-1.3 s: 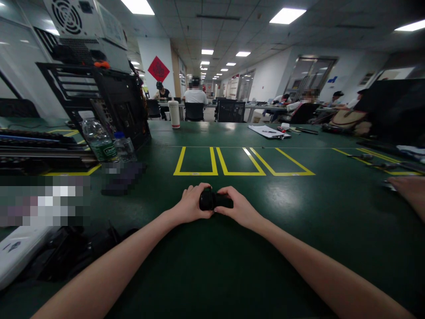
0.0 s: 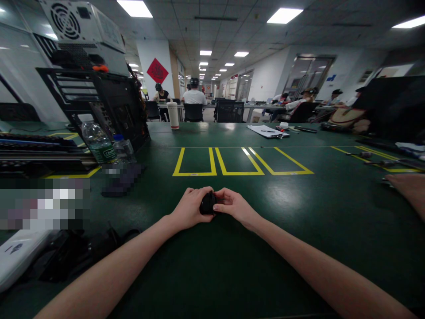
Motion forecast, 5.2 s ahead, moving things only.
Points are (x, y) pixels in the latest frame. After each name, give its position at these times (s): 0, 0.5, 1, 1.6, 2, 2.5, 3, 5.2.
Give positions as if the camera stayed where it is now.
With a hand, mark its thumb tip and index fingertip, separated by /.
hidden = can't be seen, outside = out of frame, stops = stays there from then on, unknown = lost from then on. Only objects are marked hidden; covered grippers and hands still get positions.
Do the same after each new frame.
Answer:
small black plastic device: (208, 203) (208, 204) (209, 204) (209, 205) (210, 208) (213, 211) (211, 209) (217, 212)
left hand: (214, 217)/(215, 193) (215, 219)/(217, 189) (213, 216)/(215, 193) (212, 218)/(216, 195) (213, 222)/(216, 198) (215, 226)/(217, 199) (213, 223)/(217, 198) (216, 226)/(216, 196)
right hand: (215, 208)/(214, 198) (214, 211)/(215, 199) (215, 205)/(213, 199) (215, 209)/(213, 200) (214, 212)/(214, 201) (217, 209)/(215, 203) (217, 208)/(215, 204) (223, 217)/(219, 204)

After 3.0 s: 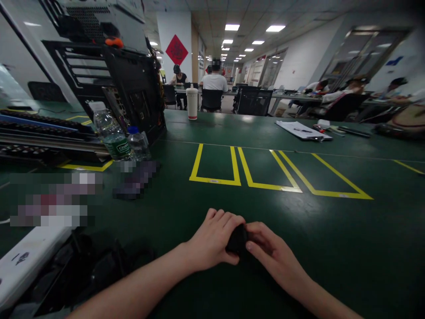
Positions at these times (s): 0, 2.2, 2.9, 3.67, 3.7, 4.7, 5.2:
left hand: (238, 257)/(245, 226) (243, 264)/(244, 222) (240, 257)/(248, 225) stops
right hand: (247, 244)/(244, 236) (251, 250)/(245, 230) (248, 260)/(247, 237) (247, 242)/(245, 233) (247, 241)/(245, 233) (248, 257)/(246, 236) (248, 248)/(243, 234)

